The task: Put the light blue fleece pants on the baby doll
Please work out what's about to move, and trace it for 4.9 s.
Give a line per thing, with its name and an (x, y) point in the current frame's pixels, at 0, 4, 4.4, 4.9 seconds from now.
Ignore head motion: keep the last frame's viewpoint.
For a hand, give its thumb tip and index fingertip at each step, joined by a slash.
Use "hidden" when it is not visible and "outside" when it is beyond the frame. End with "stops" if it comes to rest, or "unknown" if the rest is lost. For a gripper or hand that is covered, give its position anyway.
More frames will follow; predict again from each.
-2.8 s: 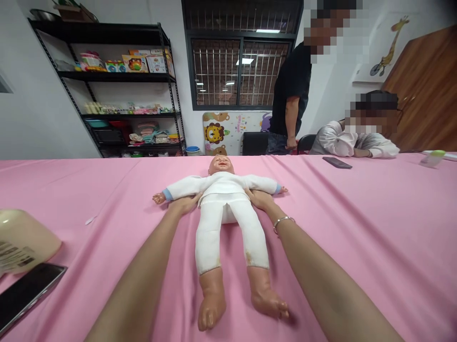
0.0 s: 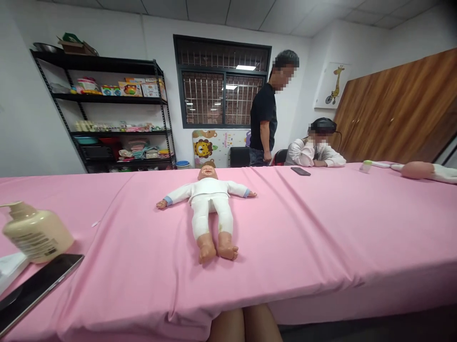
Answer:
light blue fleece pants: hidden (214, 233) (204, 229) (208, 226)

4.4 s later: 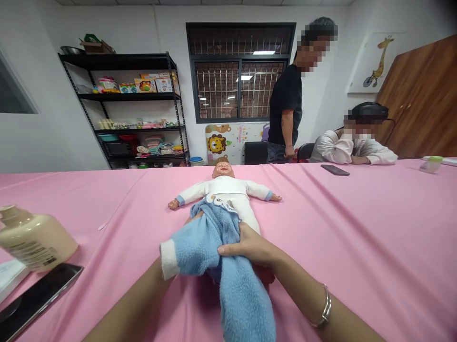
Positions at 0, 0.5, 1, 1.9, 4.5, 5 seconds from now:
light blue fleece pants: (221, 255) (225, 244) (225, 248) (226, 249) (232, 257) (221, 231)
right hand: (219, 254)/(211, 225) (232, 227)/(227, 216) (227, 241)/(217, 229) (224, 239)/(219, 225) (230, 221)/(244, 196) (239, 220)/(235, 197)

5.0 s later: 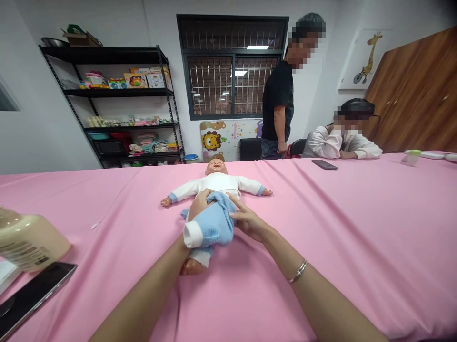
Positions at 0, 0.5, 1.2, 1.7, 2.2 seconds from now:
right hand: (229, 213)/(226, 193) (231, 211)/(226, 199) (228, 212)/(222, 201) (228, 219)/(228, 213) (229, 208)/(226, 205)

